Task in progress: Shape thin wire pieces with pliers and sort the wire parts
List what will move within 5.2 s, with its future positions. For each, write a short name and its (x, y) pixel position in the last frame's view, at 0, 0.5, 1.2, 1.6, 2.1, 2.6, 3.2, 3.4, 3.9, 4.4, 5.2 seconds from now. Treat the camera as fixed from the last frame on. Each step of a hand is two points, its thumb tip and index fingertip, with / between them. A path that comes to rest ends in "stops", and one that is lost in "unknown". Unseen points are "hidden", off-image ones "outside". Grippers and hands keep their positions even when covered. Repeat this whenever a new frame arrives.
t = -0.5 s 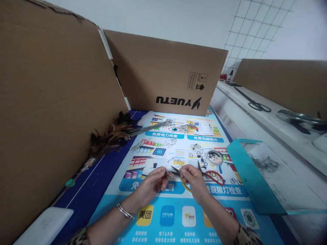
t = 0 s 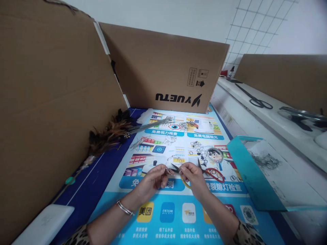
left hand: (165, 169)/(169, 173) (168, 173)/(168, 173) (169, 173)/(173, 171) (162, 165)/(169, 171) (165, 167)/(170, 167) (165, 167)/(167, 162) (163, 168)/(169, 163) (163, 170)/(169, 166) (163, 172)/(166, 167) (162, 168)/(166, 164) (162, 169)/(162, 171)
right hand: (184, 167)/(182, 171) (184, 167)/(182, 172) (183, 168)/(182, 173) (182, 169)/(181, 174) (181, 170)/(180, 175) (181, 170)/(180, 175) (180, 171)/(179, 176) (180, 172)/(178, 176) (179, 172)/(178, 177) (182, 167)/(181, 172) (179, 169)/(178, 173)

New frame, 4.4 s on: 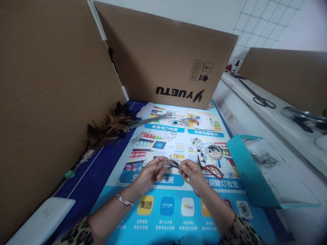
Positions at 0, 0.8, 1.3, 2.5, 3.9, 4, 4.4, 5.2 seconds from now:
left hand: (163, 165)/(167, 161) (163, 166)/(163, 167) (163, 165)/(164, 166) (171, 172)/(171, 169) (165, 168)/(170, 163) (165, 169)/(171, 161) (165, 169)/(172, 162) (165, 171)/(173, 162)

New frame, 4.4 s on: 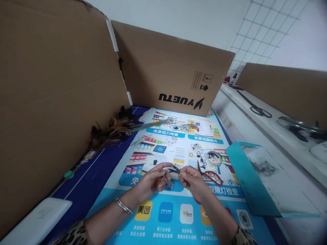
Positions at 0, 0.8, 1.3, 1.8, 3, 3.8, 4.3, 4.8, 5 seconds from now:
thin silver wire piece: (171, 173) (171, 176) (172, 173) (173, 184) (145, 154) (153, 159) (156, 161) (160, 163) (161, 164)
left hand: (166, 172)/(172, 165) (166, 174)/(174, 166) (166, 170)/(169, 167) (169, 179)/(172, 181) (142, 149)/(143, 151) (149, 153)/(150, 155) (153, 155)/(154, 158) (156, 158)/(157, 161) (158, 160)/(158, 162)
right hand: (183, 172)/(182, 177) (183, 173)/(183, 177) (180, 179)/(181, 182) (177, 182)/(178, 186) (151, 191)/(154, 190) (157, 189)/(158, 184) (155, 188)/(155, 188) (153, 193)/(150, 193) (161, 182)/(157, 182)

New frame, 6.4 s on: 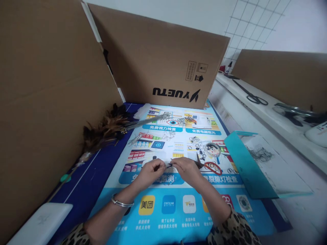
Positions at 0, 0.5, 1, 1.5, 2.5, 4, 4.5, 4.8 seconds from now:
thin silver wire piece: (168, 168) (169, 168) (169, 175) (167, 178) (167, 172) (166, 168) (164, 165) (164, 164)
yellow-handled scissors: (183, 167) hidden hidden hidden (184, 168) (177, 165) (180, 166) (182, 164)
left hand: (165, 167)/(164, 171) (165, 167)/(164, 170) (168, 170)/(171, 169) (169, 171)/(171, 172) (166, 168)/(167, 172) (161, 162)/(164, 161) (160, 160)/(163, 160) (160, 159)/(163, 161)
right hand: (175, 165)/(170, 163) (177, 164)/(172, 161) (176, 165)/(170, 165) (174, 166)/(170, 166) (185, 168)/(186, 158) (175, 165)/(175, 160) (177, 166)/(178, 164) (176, 165)/(177, 157)

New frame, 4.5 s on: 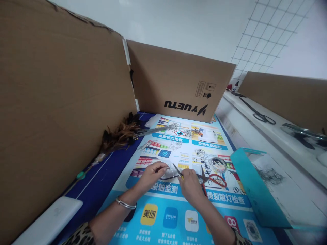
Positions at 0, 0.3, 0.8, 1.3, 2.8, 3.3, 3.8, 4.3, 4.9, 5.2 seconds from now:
thin silver wire piece: (170, 174) (169, 174) (169, 173) (168, 175) (167, 179) (166, 179) (166, 179) (165, 180) (165, 181) (166, 179)
left hand: (166, 169)/(169, 169) (166, 168)/(168, 170) (166, 167)/(168, 171) (167, 169)/(168, 173) (169, 173)/(169, 179) (170, 174)/(170, 180) (169, 173)/(169, 178) stops
right hand: (181, 177)/(183, 175) (181, 175)/(182, 167) (184, 174)/(184, 169) (183, 177)/(182, 173) (181, 181)/(179, 176) (182, 181)/(182, 178) stops

